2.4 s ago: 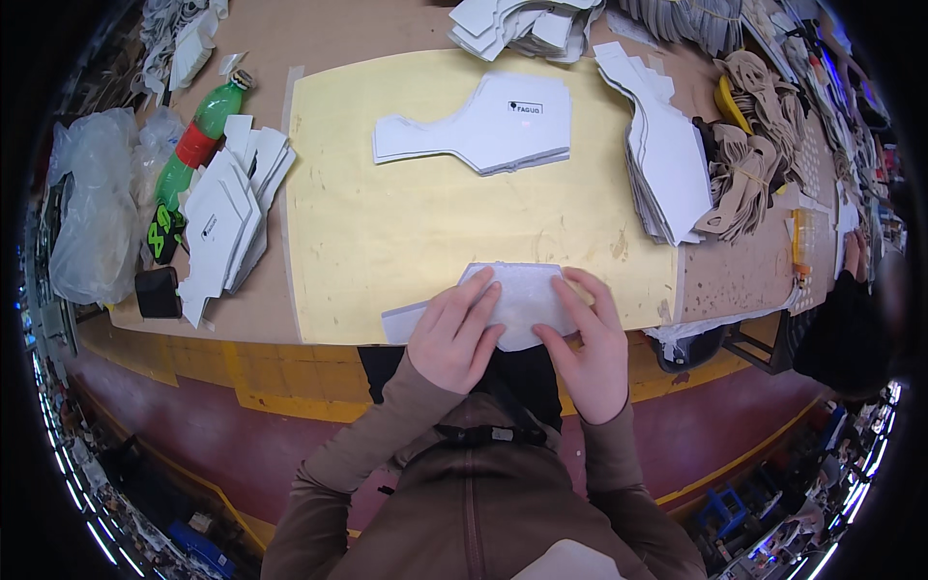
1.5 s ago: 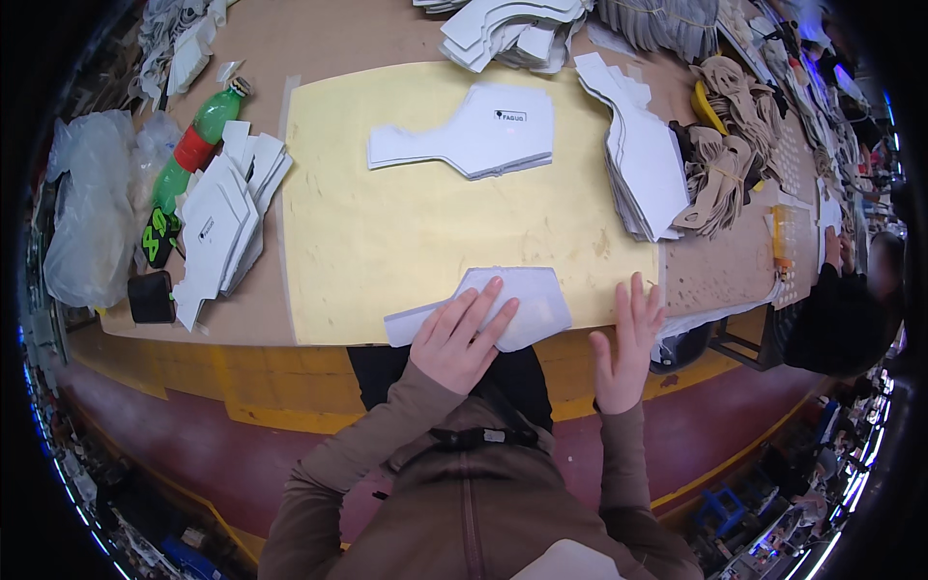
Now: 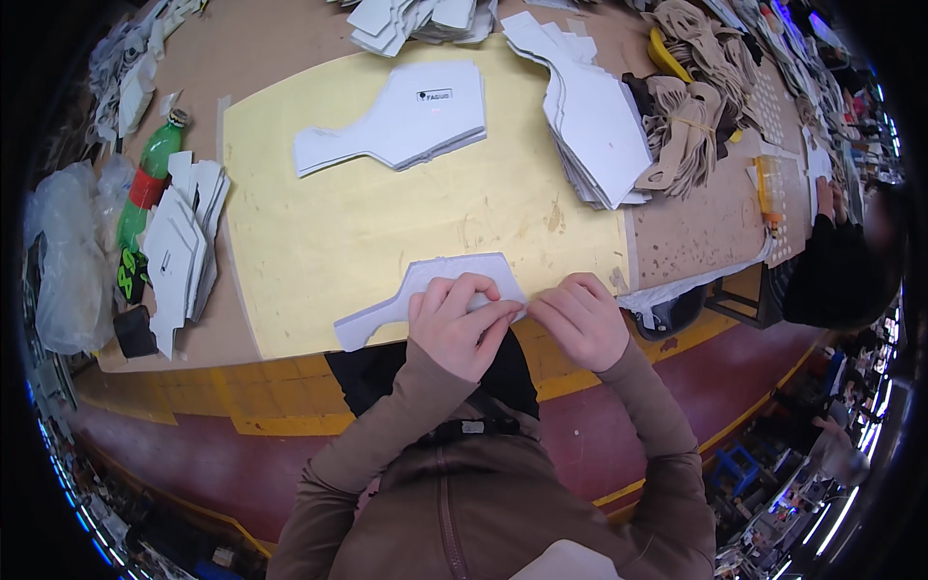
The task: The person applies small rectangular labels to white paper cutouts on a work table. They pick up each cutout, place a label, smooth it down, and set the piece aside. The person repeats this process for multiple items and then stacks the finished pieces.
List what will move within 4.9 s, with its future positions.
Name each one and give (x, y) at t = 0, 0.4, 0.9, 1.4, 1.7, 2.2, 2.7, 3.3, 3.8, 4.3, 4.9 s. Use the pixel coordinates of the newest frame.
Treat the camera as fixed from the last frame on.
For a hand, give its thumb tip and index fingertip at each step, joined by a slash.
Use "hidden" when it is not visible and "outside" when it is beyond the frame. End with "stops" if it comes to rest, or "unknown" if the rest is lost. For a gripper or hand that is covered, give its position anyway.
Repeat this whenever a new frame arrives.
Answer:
white cutout with logo label: (452, 290) (452, 290) (149, 278) (151, 260) (151, 260) (151, 260) (151, 260) (151, 260) (151, 260) hidden hidden
white cutout with logo label: (413, 113) (413, 113) (413, 113) (413, 113) (406, 113) (379, 272) (383, 323) (389, 310) (187, 289) (152, 270) (152, 270)
white cutout with logo label: hidden hidden hidden hidden hidden (399, 116) (399, 116) (399, 116) (399, 116) (413, 118) (395, 323)
left hand: (504, 319)/(514, 309) (483, 334)/(513, 313) (121, 272)/(115, 246) (266, 286)/(271, 266) (383, 296)/(398, 283) (371, 280)/(393, 251) (394, 343)/(390, 288) (408, 320)/(397, 282) (178, 306)/(184, 276) (347, 319)/(374, 301) (400, 337)/(383, 282)
right hand: (544, 321)/(539, 305) (561, 325)/(547, 314) (484, 227)/(466, 206) (449, 157)/(437, 134) (436, 148)/(431, 137) (432, 311)/(408, 301) (466, 315)/(458, 306) (443, 299)/(439, 282) (459, 256)/(457, 215) (468, 105)/(490, 78) (453, 314)/(466, 230)

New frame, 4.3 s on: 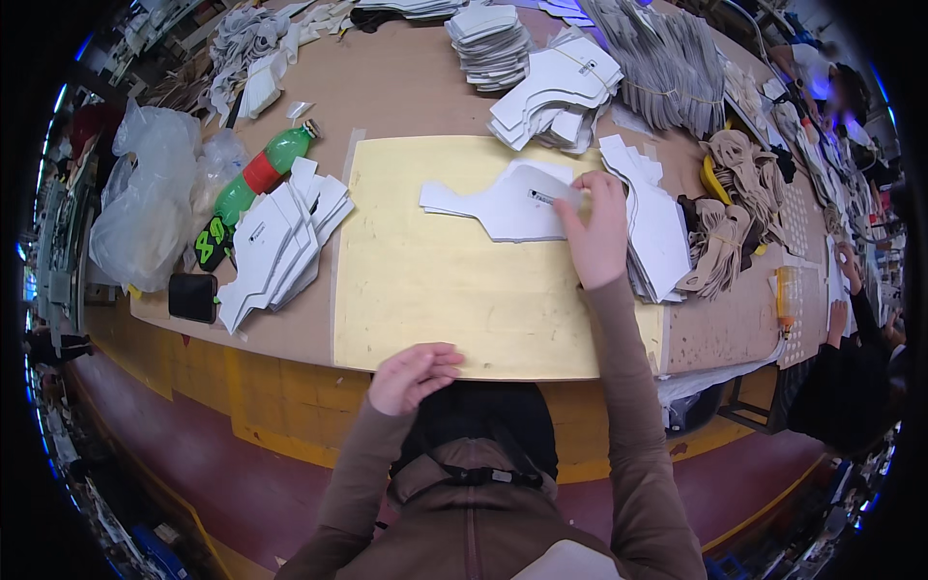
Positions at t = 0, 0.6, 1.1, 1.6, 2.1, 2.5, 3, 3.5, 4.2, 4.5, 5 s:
white cutout with logo label: (522, 203) (487, 355) (487, 356) (484, 357) (492, 362) (488, 346) (489, 348) (493, 352) (497, 356) (494, 348) (487, 348)
left hand: (422, 352)/(446, 345) (482, 369)/(474, 325) (486, 371)/(475, 331) (491, 377)/(476, 331) (500, 390)/(491, 348) (517, 390)/(502, 337) (519, 386)/(504, 332) (527, 391)/(511, 338) (526, 395)/(510, 334) (521, 385)/(501, 329) (506, 370)/(480, 322)
right hand: (562, 203)/(582, 185) (536, 356)/(555, 297) (538, 361)/(552, 304) (536, 356)/(532, 336) (542, 350)/(536, 338) (538, 346)/(535, 333) (537, 376)/(531, 362) (539, 380)/(528, 358) (546, 382)/(524, 363) (539, 373)/(527, 357) (549, 358)/(540, 347)

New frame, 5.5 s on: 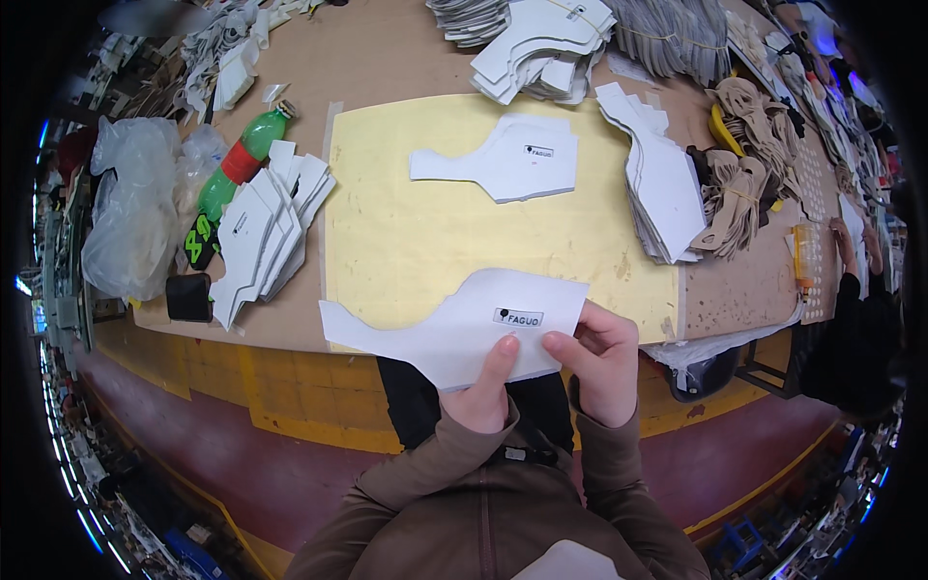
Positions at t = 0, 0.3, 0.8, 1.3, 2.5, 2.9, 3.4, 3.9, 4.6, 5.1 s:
white cutout with logo label: (481, 326) (479, 330) (465, 322) (466, 320) (232, 225) (232, 225) (232, 225) (232, 225) (232, 225) hidden
white cutout with logo label: (515, 159) (515, 159) (515, 159) (515, 159) (516, 159) (495, 268) (487, 322) (474, 323) (425, 295) (238, 232)
left hand: (506, 345)/(472, 297) (497, 344)/(464, 300) (491, 327)/(451, 297) (490, 327)/(451, 293) (362, 298)/(376, 282) (480, 321)/(495, 275) (492, 336)/(476, 291) (491, 329)/(460, 288) (424, 301)/(399, 272) (411, 315)/(426, 298)
right hand: (543, 334)/(536, 314) (528, 341)/(525, 318) (525, 337)/(515, 315) (528, 330)/(517, 312) (558, 153)/(573, 126) (571, 253)/(577, 236) (552, 321)/(543, 302) (524, 327)/(521, 291) (519, 311)/(515, 287) (553, 149)/(565, 113)

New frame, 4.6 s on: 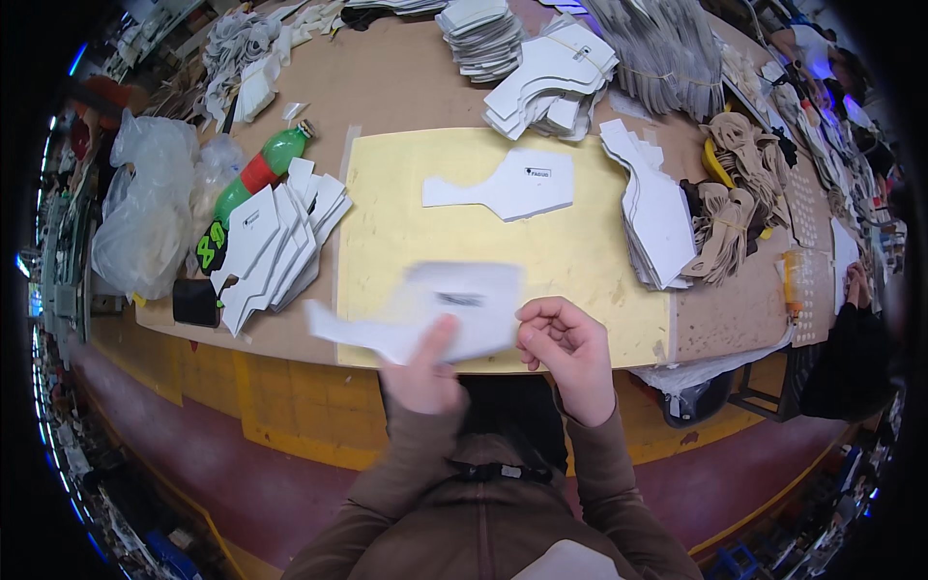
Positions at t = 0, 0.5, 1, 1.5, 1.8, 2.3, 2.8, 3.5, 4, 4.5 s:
white cutout with logo label: (435, 312) (259, 241) stops
white cutout with logo label: (516, 184) (514, 187) (502, 335) (485, 333) (480, 334) (474, 329) stops
left hand: (432, 319)/(409, 291) (417, 334)/(431, 318) (493, 345)/(486, 304) (496, 351)/(476, 307) (493, 347)/(471, 308) (490, 341)/(472, 309) stops
right hand: (520, 330)/(517, 308) (556, 182)/(568, 148) (569, 319)/(574, 272) (534, 343)/(527, 319) (527, 343)/(521, 323) (520, 335)/(513, 321) stops

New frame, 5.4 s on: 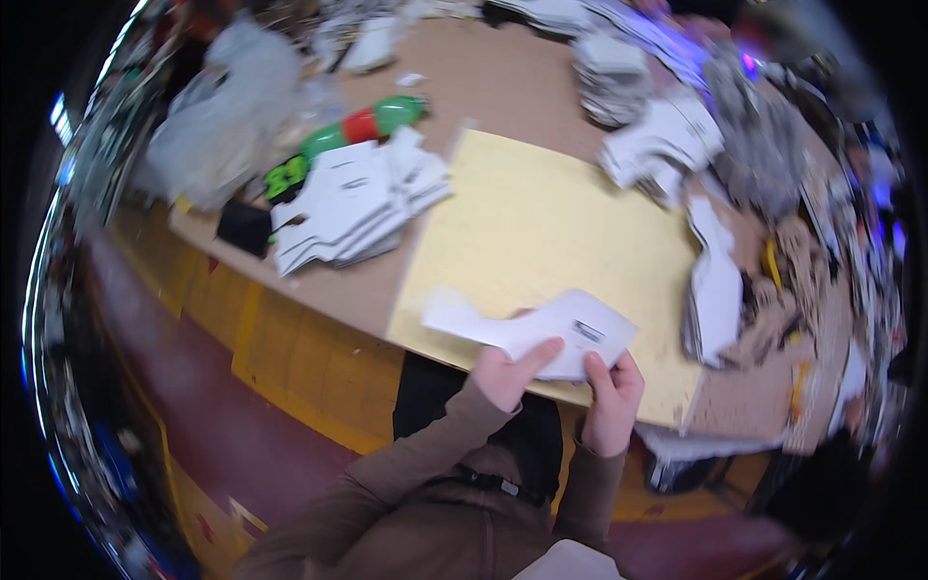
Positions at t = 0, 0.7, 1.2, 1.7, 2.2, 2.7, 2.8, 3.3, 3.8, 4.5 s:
white cutout with logo label: (554, 333) (369, 210) (397, 218) (461, 262) hidden hidden hidden hidden hidden hidden
stack of white cutouts: (362, 203) (362, 203) (388, 198) (458, 221) (522, 282) (535, 301) (537, 295) (528, 259) (555, 295) (584, 324)
left hand: (552, 346)/(548, 322) (304, 200)/(317, 206) (379, 201)/(343, 177) (437, 274)/(414, 201) (493, 304)/(507, 239) (502, 329)/(523, 247) (500, 332)/(514, 246) (506, 300)/(498, 232) (523, 329)/(527, 254) (478, 285)/(478, 232)
right hand: (585, 355)/(587, 331) (535, 343)/(525, 320) (399, 219)/(390, 218) (451, 269)/(464, 231) (643, 315)/(676, 269) (604, 298)/(597, 251) (609, 291)/(598, 253) (576, 319)/(600, 286) (574, 335)/(573, 290) (612, 330)/(596, 301)

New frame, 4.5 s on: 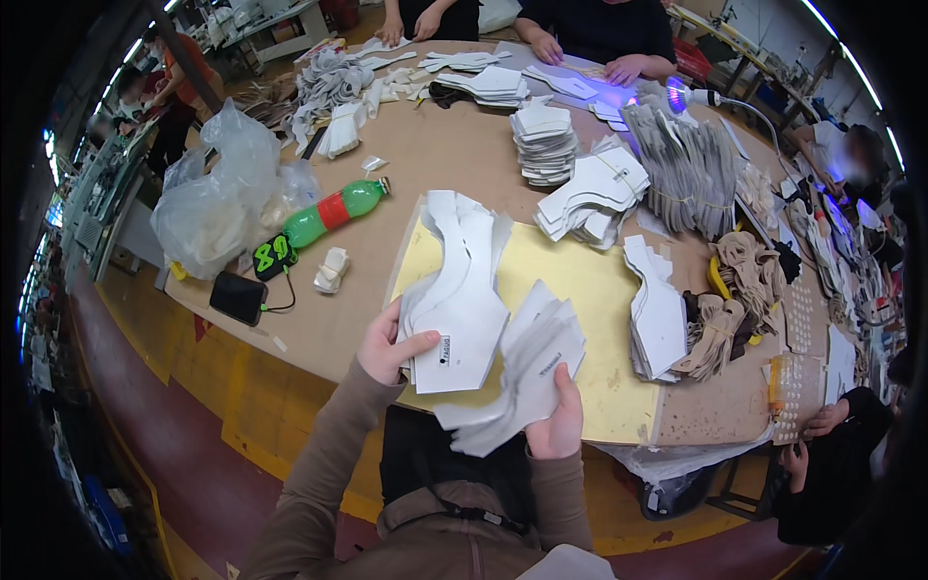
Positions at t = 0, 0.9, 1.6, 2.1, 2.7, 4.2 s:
stack of white cutouts: (534, 362) (509, 366) (520, 364) (529, 360) (541, 358) (533, 358)
small bunch of white cutouts: (455, 312) (462, 324) (451, 324) (417, 310) (417, 310) (431, 317)
left hand: (437, 339)/(436, 295) (465, 364)/(462, 323) (451, 340)/(444, 319) (452, 358)/(453, 313) (456, 360)/(458, 330) (427, 339)/(408, 306)
right hand: (563, 366)/(548, 344) (538, 381)/(535, 348) (542, 382)/(542, 346) (554, 386)/(552, 350) (571, 365)/(560, 341) (541, 366)/(548, 344)

